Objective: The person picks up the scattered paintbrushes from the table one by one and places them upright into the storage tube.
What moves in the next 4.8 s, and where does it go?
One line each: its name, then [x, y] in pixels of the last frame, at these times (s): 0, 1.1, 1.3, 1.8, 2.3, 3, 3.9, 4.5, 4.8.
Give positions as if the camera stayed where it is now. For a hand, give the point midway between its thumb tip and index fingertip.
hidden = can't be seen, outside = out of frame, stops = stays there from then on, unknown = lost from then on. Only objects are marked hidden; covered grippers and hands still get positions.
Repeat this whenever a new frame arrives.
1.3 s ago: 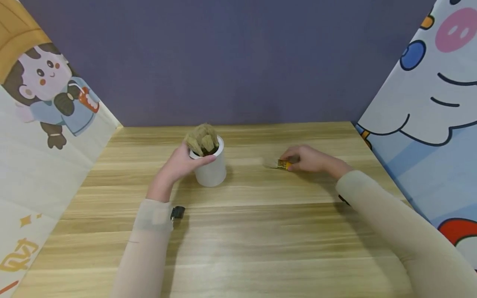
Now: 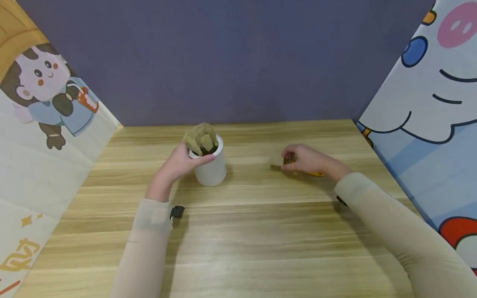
yellow-handled paintbrush: [294, 169] [223, 112] [214, 123] [207, 139] [206, 150] [205, 150] hidden hidden hidden
white storage tube with paintbrushes: [209, 164] [209, 164] [209, 164] [209, 164] [209, 164] [209, 164] [210, 165] [217, 165] [227, 165]
left hand: [208, 141] [208, 143] [208, 143] [210, 143] [211, 145] [211, 144] [211, 143] [221, 141] [232, 140]
right hand: [284, 164] [226, 104] [216, 109] [204, 122] [195, 129] [198, 135] [209, 135] [226, 143] [239, 141]

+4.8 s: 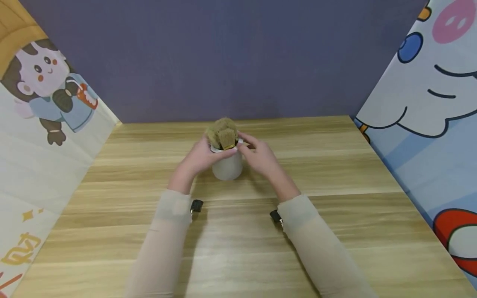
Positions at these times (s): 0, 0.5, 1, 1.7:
white storage tube with paintbrushes: [227, 160] [247, 159] [253, 159] [253, 159]
left hand: [231, 136] [248, 136] unknown
right hand: [239, 137] [263, 136] [271, 136] [270, 135]

